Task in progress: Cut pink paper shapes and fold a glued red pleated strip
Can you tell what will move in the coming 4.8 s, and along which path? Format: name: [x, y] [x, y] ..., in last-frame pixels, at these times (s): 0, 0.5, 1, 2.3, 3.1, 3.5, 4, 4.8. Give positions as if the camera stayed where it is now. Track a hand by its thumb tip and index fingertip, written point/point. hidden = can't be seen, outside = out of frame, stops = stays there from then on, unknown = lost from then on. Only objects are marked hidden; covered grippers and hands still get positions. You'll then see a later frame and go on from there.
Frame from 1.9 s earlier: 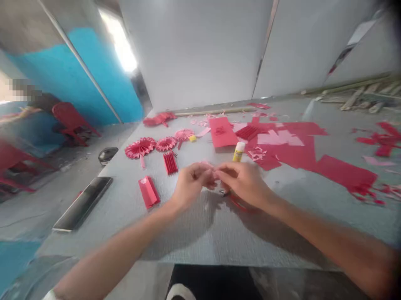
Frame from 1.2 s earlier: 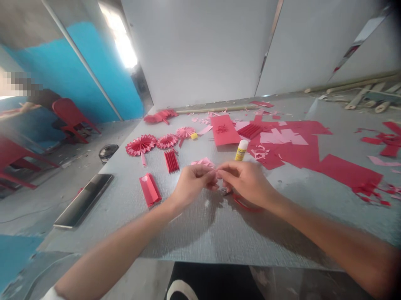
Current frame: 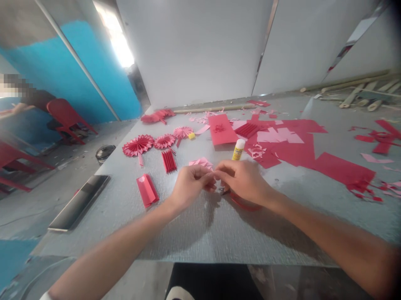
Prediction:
left hand: [218, 173]/[215, 179] [216, 172]/[213, 178] [210, 165]/[212, 168] [215, 171]/[213, 178] [214, 167]/[214, 178] [214, 169]/[215, 178] [221, 174]/[224, 172] [216, 170]/[215, 171]
right hand: [215, 171]/[218, 179] [216, 170]/[218, 179] [219, 167]/[220, 175] [215, 171]/[223, 184] [216, 166]/[220, 174] [216, 169]/[218, 176] [216, 168]/[217, 174] [217, 168]/[218, 170]

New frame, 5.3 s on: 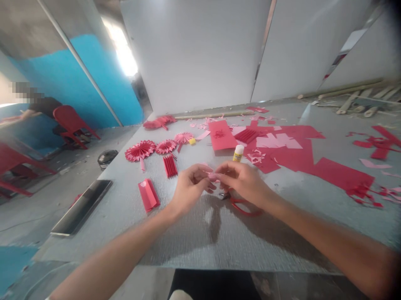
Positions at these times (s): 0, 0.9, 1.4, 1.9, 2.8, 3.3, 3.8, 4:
left hand: [216, 177]/[215, 174] [219, 177]/[217, 178] [218, 178]/[217, 178] [218, 179]/[216, 181] [218, 176]/[212, 181] stops
right hand: [214, 174]/[217, 178] [214, 176]/[219, 180] [216, 176]/[217, 181] [216, 177]/[219, 187] stops

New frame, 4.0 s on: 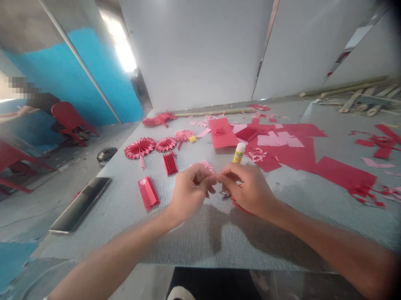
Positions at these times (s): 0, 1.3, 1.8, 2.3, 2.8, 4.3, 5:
left hand: [218, 176]/[213, 182] [216, 170]/[217, 174] [216, 170]/[215, 179] [219, 176]/[219, 184] [218, 173]/[217, 188] [216, 171]/[215, 186] [210, 175]/[217, 176]
right hand: [217, 175]/[220, 183] [218, 171]/[220, 176] [219, 175]/[219, 174] [218, 172]/[223, 177] [217, 173]/[219, 175] stops

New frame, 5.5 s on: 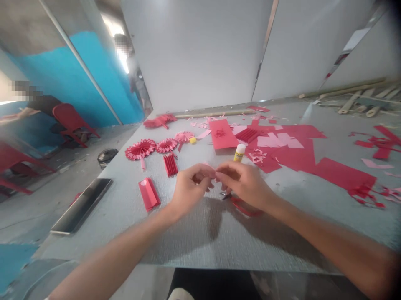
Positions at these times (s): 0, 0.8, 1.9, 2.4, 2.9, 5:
small pink paper piece: [214, 174] [213, 174] [214, 176] [219, 175] [214, 172] [202, 166]
red-handled scissors: [234, 200] [234, 200] [234, 200] [234, 200] [234, 200] [232, 170]
left hand: [210, 179]/[215, 176] [214, 176]/[214, 173] [220, 177]/[217, 175] [220, 179]/[221, 175] [220, 173]/[222, 176] [206, 164]/[203, 167]
right hand: [214, 173]/[216, 177] [215, 172]/[222, 186] [213, 177]/[219, 191] [219, 170]/[227, 184] [216, 172]/[219, 178] [222, 171]/[226, 170]

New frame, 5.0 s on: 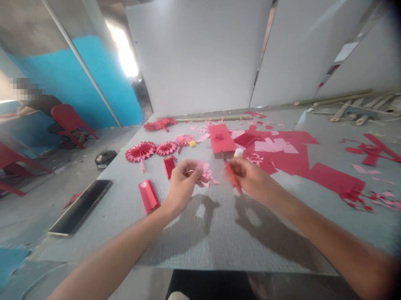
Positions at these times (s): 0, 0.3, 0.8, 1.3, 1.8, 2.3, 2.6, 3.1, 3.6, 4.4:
small pink paper piece: [202, 168] [213, 176] [215, 178] [213, 179] [215, 179] [215, 178] [216, 179] [216, 177] [212, 176] [201, 166]
red-handled scissors: [231, 172] [227, 175] [230, 174] [229, 176] [231, 173] [230, 173] [230, 171] [230, 173] [228, 174] [222, 183]
left hand: [206, 167]/[203, 169] [215, 175]/[211, 174] [213, 180]/[215, 179] [216, 177]/[215, 176] [220, 179]/[219, 177] [218, 175]/[218, 184] [221, 183]/[220, 181] [220, 181]/[219, 174] [217, 178]/[213, 173] [207, 169]/[201, 162]
right hand: [221, 174]/[225, 173] [217, 180]/[221, 172] [215, 176]/[224, 172] [215, 178]/[223, 173] [217, 176]/[224, 170] [218, 176]/[225, 170] [219, 175]/[226, 170] [218, 175]/[225, 170] [216, 177]/[223, 172] [211, 182]/[220, 183]

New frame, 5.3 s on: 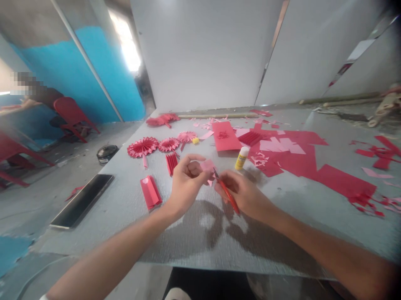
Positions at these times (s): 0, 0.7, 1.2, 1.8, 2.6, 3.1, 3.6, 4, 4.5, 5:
left hand: [214, 169]/[206, 161] [214, 170]/[207, 162] [214, 170]/[207, 162] [214, 169]/[207, 162] [214, 166]/[210, 166] [214, 170]/[213, 177] [216, 168]/[214, 177] stops
right hand: [213, 185]/[219, 187] [214, 186]/[219, 188] [213, 187]/[219, 189] [214, 185]/[219, 189] [219, 179]/[220, 185] [220, 174]/[220, 187] [219, 177]/[223, 188] [219, 178]/[221, 188] [218, 181]/[224, 187] [221, 179]/[223, 186]

